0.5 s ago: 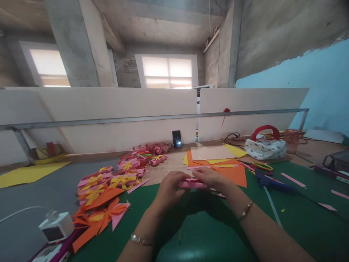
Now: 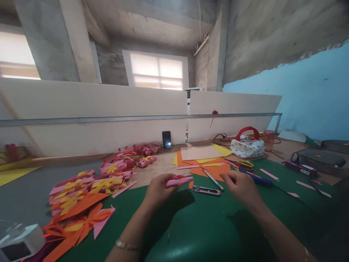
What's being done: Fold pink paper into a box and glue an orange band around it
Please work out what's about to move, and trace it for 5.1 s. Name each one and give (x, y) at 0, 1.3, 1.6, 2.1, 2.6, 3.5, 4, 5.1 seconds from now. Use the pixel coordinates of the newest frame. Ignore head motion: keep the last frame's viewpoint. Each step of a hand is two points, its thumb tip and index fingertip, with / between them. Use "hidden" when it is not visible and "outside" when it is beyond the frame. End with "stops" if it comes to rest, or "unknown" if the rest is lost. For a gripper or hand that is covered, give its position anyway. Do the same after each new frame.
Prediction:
folded pink paper: (179, 181) (184, 185) (187, 188) (187, 190) (189, 192) (189, 195) stops
small metal thread snips: (207, 191) (220, 206) (226, 204) (213, 189) (205, 188) (203, 193) (203, 194) (200, 193)
left hand: (176, 187)/(181, 179) (181, 191)/(187, 184) (183, 195)/(189, 186) (184, 198)/(189, 188) (185, 199)/(192, 190) (186, 202)/(194, 193) (187, 203)/(195, 194) (187, 202)/(194, 196)
right hand: (219, 175)/(227, 186) (227, 204)/(223, 204) (237, 208)/(233, 213) (211, 198)/(204, 185) (206, 193)/(202, 191) (206, 197)/(199, 193) (205, 199)/(198, 195) (203, 196)/(199, 200)

